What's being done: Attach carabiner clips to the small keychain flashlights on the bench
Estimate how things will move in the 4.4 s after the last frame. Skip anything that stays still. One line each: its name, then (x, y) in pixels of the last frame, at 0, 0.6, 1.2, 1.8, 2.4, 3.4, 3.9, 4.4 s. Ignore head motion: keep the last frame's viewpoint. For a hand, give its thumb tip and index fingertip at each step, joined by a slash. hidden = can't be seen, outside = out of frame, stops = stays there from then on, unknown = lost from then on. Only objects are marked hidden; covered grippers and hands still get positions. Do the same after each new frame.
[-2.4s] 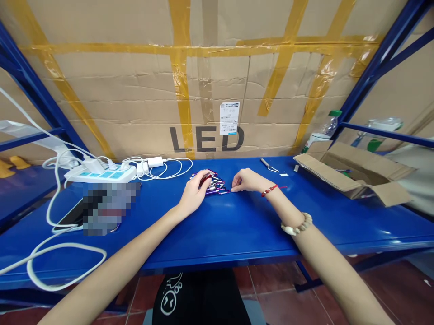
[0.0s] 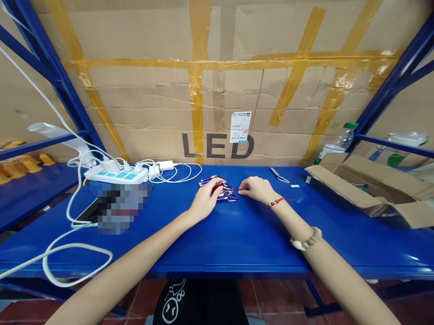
red keychain flashlight: (217, 186) (215, 186) (216, 185) (215, 187) (216, 186) (213, 186) (211, 186) (206, 181)
dark red keychain flashlight: hidden hidden hidden (273, 197) (273, 200) hidden hidden (229, 189)
right hand: (240, 192)/(241, 192) (240, 193)/(240, 193) (231, 176)/(231, 178) (223, 185)/(224, 186) (267, 197)/(267, 191) (225, 178)/(224, 172) (218, 193)/(217, 185) (218, 193)/(214, 184)

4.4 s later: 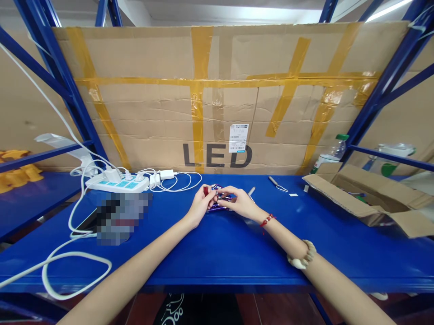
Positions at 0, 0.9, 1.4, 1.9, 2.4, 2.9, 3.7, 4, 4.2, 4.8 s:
dark red keychain flashlight: (229, 199) (225, 202) (224, 202) (226, 202) (228, 201) (228, 196) (236, 194) hidden hidden hidden
small metal carabiner clip: hidden hidden hidden hidden hidden hidden hidden hidden (224, 185) (219, 192)
right hand: (217, 202)/(214, 194) (219, 202)/(212, 198) (217, 203)/(215, 206) (217, 203)/(218, 208) (220, 199)/(217, 203) (222, 193)/(214, 190) (238, 193)/(234, 194) (237, 194)/(234, 191) (227, 187)/(223, 188) (219, 195)/(217, 194)

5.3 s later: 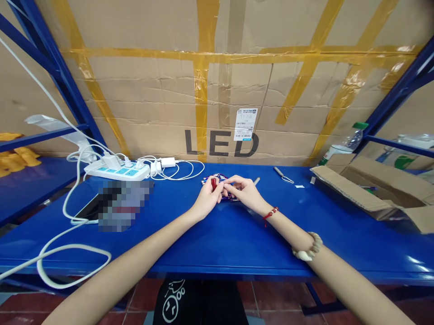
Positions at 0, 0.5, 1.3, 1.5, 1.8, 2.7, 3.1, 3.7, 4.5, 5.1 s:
red keychain flashlight: (214, 183) (216, 185) (222, 184) (221, 184) (222, 185) (222, 186) (223, 185) (224, 183) (224, 185) (226, 187)
left hand: (227, 180)/(219, 186) (224, 183)/(219, 187) (227, 184)/(231, 184) (227, 184)/(231, 183) (225, 185)/(231, 178) (227, 186)/(233, 186) stops
right hand: (224, 185)/(222, 186) (224, 185)/(222, 186) (229, 179)/(227, 179) (229, 178)/(227, 179) (229, 182)/(227, 181) (229, 185)/(226, 182) stops

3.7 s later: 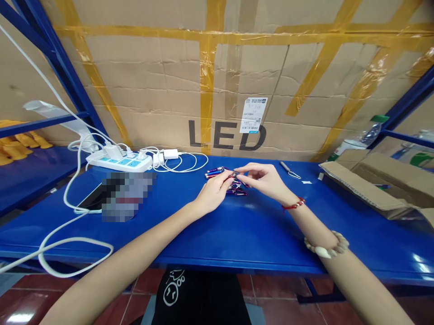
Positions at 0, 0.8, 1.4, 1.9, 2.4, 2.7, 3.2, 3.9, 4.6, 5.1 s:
red keychain flashlight: (229, 177) (229, 179) (231, 180) (231, 185) (230, 186) (227, 183) (224, 184) (225, 183) (228, 188) (228, 187)
small metal carabiner clip: (235, 173) (235, 176) (237, 178) (237, 182) (235, 183) (233, 180) (231, 180) (232, 179) (234, 185) (235, 186)
left hand: (233, 178)/(238, 177) (232, 179)/(237, 180) (234, 180)/(239, 180) (234, 186)/(241, 188) (232, 185)/(239, 184) (231, 183)/(237, 181) (231, 182)/(235, 180) (230, 182)/(235, 181) (229, 187)/(233, 189) (230, 188)/(234, 190)
right hand: (237, 177)/(233, 173) (237, 177)/(233, 173) (238, 181)/(235, 176) (237, 189)/(238, 188) (235, 189)/(237, 187) (233, 182)/(232, 181) (232, 181)/(231, 180) (234, 181)/(229, 179) (235, 189)/(234, 189) (234, 190)/(236, 191)

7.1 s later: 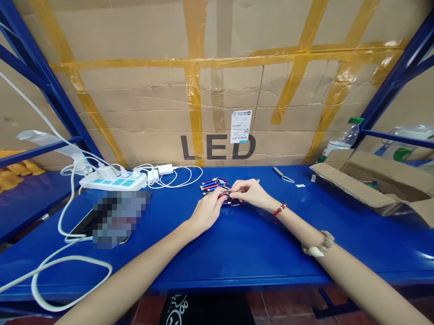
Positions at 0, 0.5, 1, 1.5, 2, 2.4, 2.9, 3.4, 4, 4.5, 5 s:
red keychain flashlight: (222, 195) (222, 194) (222, 190) (222, 196) (223, 195) (222, 194) (223, 192) (221, 190) (215, 191) stops
dark red keychain flashlight: hidden hidden hidden hidden hidden hidden hidden hidden (243, 193) (237, 194) (231, 196)
left hand: (224, 196)/(229, 193) (224, 195)/(229, 194) (223, 192)/(229, 189) (225, 197)/(225, 201) (224, 196)/(226, 200) (223, 195)/(226, 197) (225, 194)/(231, 188) (223, 191)/(229, 186) (222, 187)/(222, 193) (224, 189)/(217, 194) (219, 189)/(218, 192)
right hand: (228, 196)/(230, 196) (228, 196)/(230, 195) (228, 192)/(227, 190) (229, 197)/(229, 197) (226, 196)/(233, 199) (225, 195)/(232, 198) (226, 192)/(230, 196) (231, 183)/(233, 190) (243, 193)/(243, 196) (233, 194)/(231, 193) (225, 197)/(220, 189)

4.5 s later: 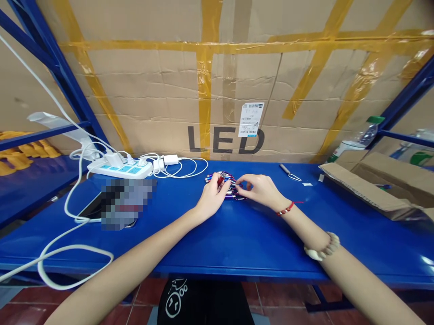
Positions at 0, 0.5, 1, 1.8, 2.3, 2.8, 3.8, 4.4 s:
left hand: (230, 181)/(223, 186) (225, 181)/(223, 184) (229, 182)/(226, 186) (230, 184)/(227, 188) (229, 182)/(224, 188) (231, 184)/(226, 190) (234, 186)/(234, 189) (232, 187)/(236, 186)
right hand: (239, 187)/(236, 186) (231, 189)/(226, 181) (231, 193)/(229, 193) (231, 194)/(231, 195) (230, 193)/(229, 195) (232, 190)/(231, 194) (238, 180)/(230, 173) (236, 180)/(230, 173)

